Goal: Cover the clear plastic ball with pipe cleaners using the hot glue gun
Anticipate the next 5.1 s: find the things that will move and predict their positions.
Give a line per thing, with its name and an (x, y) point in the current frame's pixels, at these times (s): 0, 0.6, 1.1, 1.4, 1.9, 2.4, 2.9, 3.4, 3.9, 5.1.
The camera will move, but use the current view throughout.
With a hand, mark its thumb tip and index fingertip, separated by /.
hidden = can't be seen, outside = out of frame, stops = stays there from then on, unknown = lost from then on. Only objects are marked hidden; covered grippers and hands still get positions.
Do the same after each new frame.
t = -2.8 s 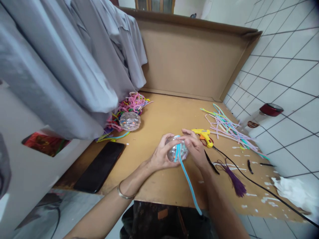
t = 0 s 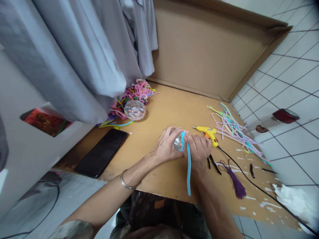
clear plastic ball: (180, 141) (180, 140) (188, 146) (189, 148) (182, 143) (179, 141) (181, 144) (180, 142) (177, 138) (178, 138)
light blue pipe cleaner: (189, 158) (190, 155) (185, 168) (186, 168) (188, 163) (191, 156) (199, 143) (192, 123) (180, 125) (183, 128)
yellow hot glue gun: (208, 133) (208, 133) (208, 133) (208, 133) (208, 133) (208, 133) (208, 133) (208, 133) (208, 131) (204, 126)
left hand: (183, 150)/(185, 132) (182, 150)/(183, 130) (183, 159)/(190, 151) (184, 161)/(191, 152) (182, 156)/(184, 134) (183, 152)/(182, 132) (184, 155)/(186, 134) (183, 153)/(184, 132) (182, 148)/(176, 128) (183, 149)/(178, 128)
right hand: (186, 139)/(184, 132) (187, 142)/(185, 128) (200, 132)/(189, 132) (202, 133)/(190, 136) (199, 133)/(188, 132) (185, 139)/(183, 134) (185, 135)/(184, 139) (181, 130)/(181, 134) (206, 129)/(212, 129) (202, 132)/(207, 131)

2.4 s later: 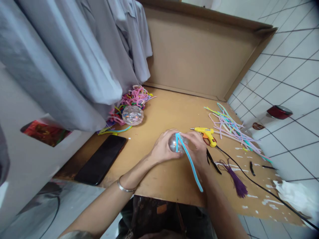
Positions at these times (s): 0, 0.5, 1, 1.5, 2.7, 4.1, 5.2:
light blue pipe cleaner: (189, 157) (196, 143) (189, 125) (177, 127) (180, 130) stops
yellow hot glue gun: (207, 133) (207, 133) (207, 133) (205, 131) (200, 126) stops
left hand: (181, 154)/(180, 134) (182, 156)/(183, 136) (181, 154)/(181, 133) (180, 149)/(174, 130) (181, 151)/(175, 130) stops
right hand: (182, 141)/(180, 136) (182, 136)/(182, 141) (178, 132)/(178, 136) (203, 129)/(209, 129) (199, 132)/(204, 131) (200, 134)/(202, 134) (201, 133)/(203, 135)

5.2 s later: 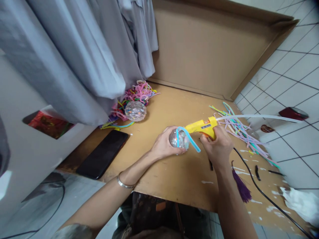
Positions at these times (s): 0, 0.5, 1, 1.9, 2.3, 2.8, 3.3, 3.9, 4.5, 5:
light blue pipe cleaner: (185, 131) (185, 130) (187, 131) (187, 131) (185, 131) (175, 139) (171, 130) (180, 120) (182, 125) (179, 127)
yellow hot glue gun: (204, 126) (204, 126) (204, 127) (205, 127) (206, 126) (206, 128) (207, 129) (206, 127) (208, 126) (219, 125)
right hand: (206, 134)/(208, 136) (206, 134)/(209, 138) (207, 134)/(211, 139) (206, 134)/(209, 137) (205, 133)/(209, 137) (204, 134)/(206, 135) (204, 134)/(205, 133) (204, 132)/(206, 132) (206, 133)/(207, 133) (212, 128)/(215, 131)

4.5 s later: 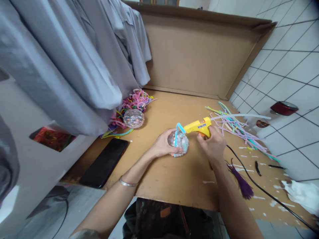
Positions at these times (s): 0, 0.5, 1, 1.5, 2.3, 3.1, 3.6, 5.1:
light blue pipe cleaner: (178, 127) (176, 130) (179, 129) (187, 129) (199, 141) (199, 145) (197, 148) (196, 151)
yellow hot glue gun: (200, 126) (212, 125) (206, 131) (204, 134) stops
right hand: (201, 133)/(203, 134) (208, 128)/(211, 130) (205, 133)/(211, 133) (183, 136)/(182, 126) (185, 139)/(182, 139) (185, 141)/(182, 142) (183, 143)/(181, 145) (181, 144)/(179, 147)

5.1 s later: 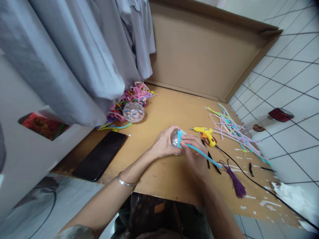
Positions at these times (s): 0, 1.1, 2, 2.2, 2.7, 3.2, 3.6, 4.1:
light blue pipe cleaner: (196, 149) (197, 150) (197, 150) (197, 150) (197, 150) (198, 150) (194, 152) (190, 155)
right hand: (183, 142)/(181, 145) (183, 142)/(180, 145) (183, 142)/(181, 144) (183, 142)/(180, 144) (183, 142)/(180, 144) (184, 141)/(181, 142) (185, 142)/(182, 135) (185, 145)/(180, 136)

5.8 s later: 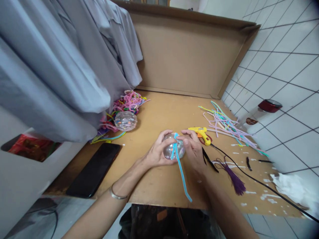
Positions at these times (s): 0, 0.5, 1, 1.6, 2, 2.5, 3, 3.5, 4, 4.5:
clear plastic ball: (174, 146) (179, 151) (178, 151) (178, 150) (180, 153) (175, 148) (178, 152) (181, 153) (176, 148) (177, 150)
light blue pipe cleaner: (180, 166) (182, 171) (181, 171) (181, 169) (183, 172) (182, 167) (183, 173) (184, 174) (182, 166) (183, 170)
left hand: (177, 160)/(177, 142) (179, 165)/(183, 157) (179, 165)/(182, 156) (179, 163)/(180, 155) (180, 166)/(182, 160) (179, 161)/(179, 148) (180, 165)/(182, 155) (181, 169)/(183, 162) (179, 160)/(180, 148) (180, 162)/(181, 151)
right hand: (185, 140)/(175, 139) (193, 134)/(180, 136) (194, 136)/(179, 138) (195, 138)/(180, 139) (197, 135)/(180, 139) (188, 143)/(176, 141) (194, 137)/(180, 138) (196, 133)/(180, 139) (190, 140)/(177, 140) (193, 137)/(178, 138)

